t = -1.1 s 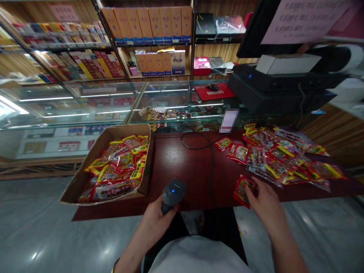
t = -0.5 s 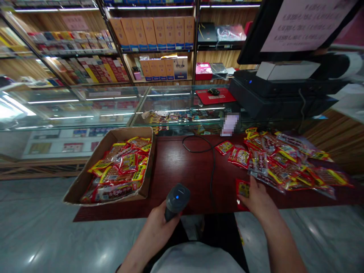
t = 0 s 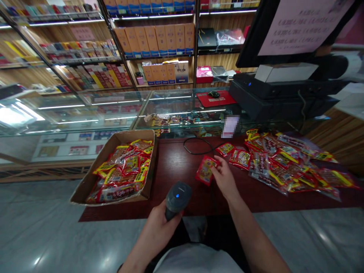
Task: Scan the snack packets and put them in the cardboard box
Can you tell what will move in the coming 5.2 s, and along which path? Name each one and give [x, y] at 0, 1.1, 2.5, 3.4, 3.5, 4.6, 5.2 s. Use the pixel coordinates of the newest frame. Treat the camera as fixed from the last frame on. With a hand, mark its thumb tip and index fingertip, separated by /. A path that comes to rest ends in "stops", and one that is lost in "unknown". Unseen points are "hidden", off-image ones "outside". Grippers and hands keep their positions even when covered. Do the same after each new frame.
black handheld barcode scanner: [178, 199] [178, 202] [174, 197] [182, 204] [185, 207] [179, 206] [186, 201]
small red snack packet: [206, 170] [199, 166] hidden hidden hidden hidden hidden
small red snack packet: [225, 149] [225, 149] [223, 149] [203, 173] [204, 174] [138, 153] hidden
left hand: [180, 212]/[181, 212] [179, 216]/[180, 215] [177, 209]/[175, 211] [179, 219]/[185, 215] [181, 224]/[187, 219] [176, 221]/[181, 216] [185, 214]/[189, 210]
right hand: [211, 165]/[214, 158] [205, 162]/[204, 163] [219, 144]/[223, 138] [207, 167]/[206, 158] [207, 167]/[204, 158] [149, 142]/[153, 133] [239, 158]/[245, 150]

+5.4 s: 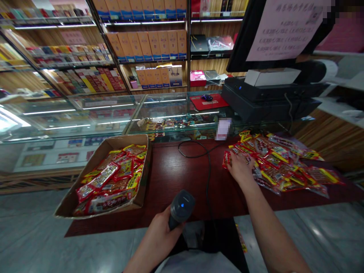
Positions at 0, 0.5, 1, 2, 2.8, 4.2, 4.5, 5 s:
black handheld barcode scanner: [181, 209] [180, 209] [178, 209] [173, 208] [165, 207] [174, 206] stops
small red snack packet: [229, 159] [219, 173] [214, 172] [190, 171] hidden hidden hidden hidden
small red snack packet: hidden [226, 162] [226, 162] [226, 162] [226, 162] [196, 170] [198, 169] [198, 166]
left hand: [179, 223]/[184, 218] [178, 224]/[184, 218] [177, 223]/[181, 219] [173, 224]/[178, 219] [169, 221]/[167, 222] [179, 219]/[178, 218] stops
right hand: [230, 164]/[232, 154] [219, 178]/[220, 173] [216, 171]/[217, 161] [197, 168]/[198, 164] [162, 156]/[162, 148] [200, 169]/[198, 168] [202, 169]/[199, 168] [202, 168]/[200, 166]

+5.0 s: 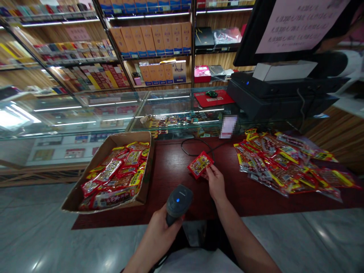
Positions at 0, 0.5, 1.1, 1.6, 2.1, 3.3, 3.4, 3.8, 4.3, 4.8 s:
black handheld barcode scanner: [179, 204] [180, 204] [162, 206] [178, 204] [179, 202] [177, 203] [176, 203] [175, 204] [177, 207] [179, 206]
small red snack packet: [201, 165] [199, 165] [127, 158] stops
small red snack packet: hidden hidden hidden hidden hidden [211, 169] [208, 170] [201, 170] [200, 167] [198, 168]
long yellow-edged snack packet: hidden hidden hidden [241, 150] [225, 160] stops
left hand: [182, 216]/[182, 215] [181, 219]/[184, 216] [168, 218]/[166, 219] [182, 217]/[180, 217] [183, 214]/[182, 214] [181, 216]/[180, 215] [181, 217]/[179, 216] [179, 217]/[179, 215] [178, 223]/[181, 221] [179, 223]/[183, 220]
right hand: [206, 166]/[203, 164] [205, 166]/[202, 164] [146, 151]/[145, 144] [241, 154]/[246, 149] [229, 167]/[231, 160] [209, 173]/[205, 168] [205, 175]/[201, 167] [203, 184]/[200, 163] [204, 174]/[203, 162] [202, 175]/[203, 161]

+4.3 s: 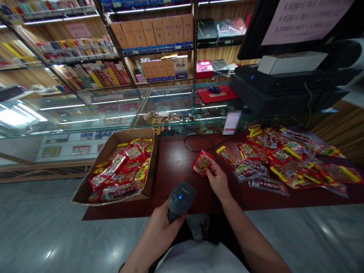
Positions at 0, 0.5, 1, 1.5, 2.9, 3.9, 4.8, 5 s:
black handheld barcode scanner: [181, 200] [183, 199] [179, 202] [172, 204] [177, 200] [170, 200] [173, 202] [173, 202]
long yellow-edged snack packet: [229, 157] [229, 157] [229, 157] [229, 157] [198, 162] [193, 173] [197, 169] [177, 160]
left hand: [182, 215]/[185, 213] [183, 215]/[187, 213] [180, 216]/[183, 213] [174, 217]/[175, 217] [179, 214]/[180, 212] [173, 214]/[175, 211] [174, 216]/[177, 215] [174, 216]/[175, 217]
right hand: [207, 170]/[206, 158] [205, 170]/[206, 157] [201, 168]/[207, 152] [157, 156]/[158, 139] [202, 162]/[201, 160] [200, 173]/[198, 164] [201, 167]/[199, 165] [183, 158]/[180, 156]

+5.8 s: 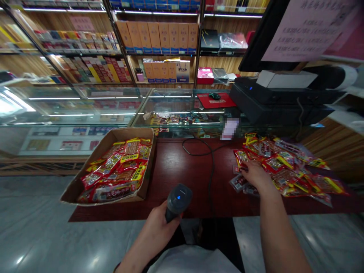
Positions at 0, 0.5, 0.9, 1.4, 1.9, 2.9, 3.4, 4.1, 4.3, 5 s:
black handheld barcode scanner: [179, 201] [175, 205] [175, 203] [172, 203] [175, 206] [165, 206] [171, 203] stops
clear packet with dark label: [240, 170] [244, 173] [190, 174] [194, 185] [192, 173] [158, 154] [132, 153] stops
clear packet with dark label: [238, 182] [238, 182] [238, 182] [238, 182] [238, 182] [238, 182] [222, 178] [197, 171] [192, 175] [193, 177]
left hand: [179, 215]/[180, 216] [175, 218]/[176, 219] [175, 218]/[176, 218] [173, 216]/[175, 217] [175, 221]/[178, 220] [166, 220]/[169, 220] [172, 217]/[173, 217] stops
right hand: [243, 169]/[241, 163] [241, 166]/[237, 162] [193, 177]/[187, 171] [206, 187]/[201, 174] [196, 174]/[194, 172] [164, 156]/[159, 152] [226, 174]/[216, 164] [202, 169]/[197, 166] [196, 172]/[190, 170] [198, 175]/[191, 172]

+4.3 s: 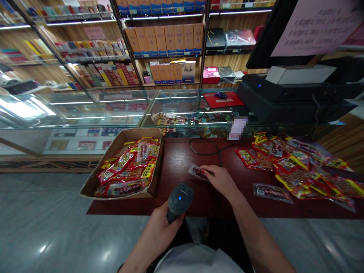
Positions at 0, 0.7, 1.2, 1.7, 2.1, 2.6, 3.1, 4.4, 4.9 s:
clear packet with dark label: [200, 173] [201, 175] [197, 175] [197, 176] [164, 155] [139, 159] [139, 159] [139, 159] hidden
clear packet with dark label: [273, 193] [273, 193] [273, 193] [273, 193] [273, 193] [260, 189] [241, 174] [200, 177] [146, 152]
right hand: [204, 171]/[198, 169] [206, 173]/[199, 171] [202, 173]/[196, 171] [202, 174]/[196, 172] [163, 151]/[161, 149] [259, 185]/[249, 173] [239, 177]/[235, 169] [204, 178]/[195, 171] [148, 145]/[148, 140]

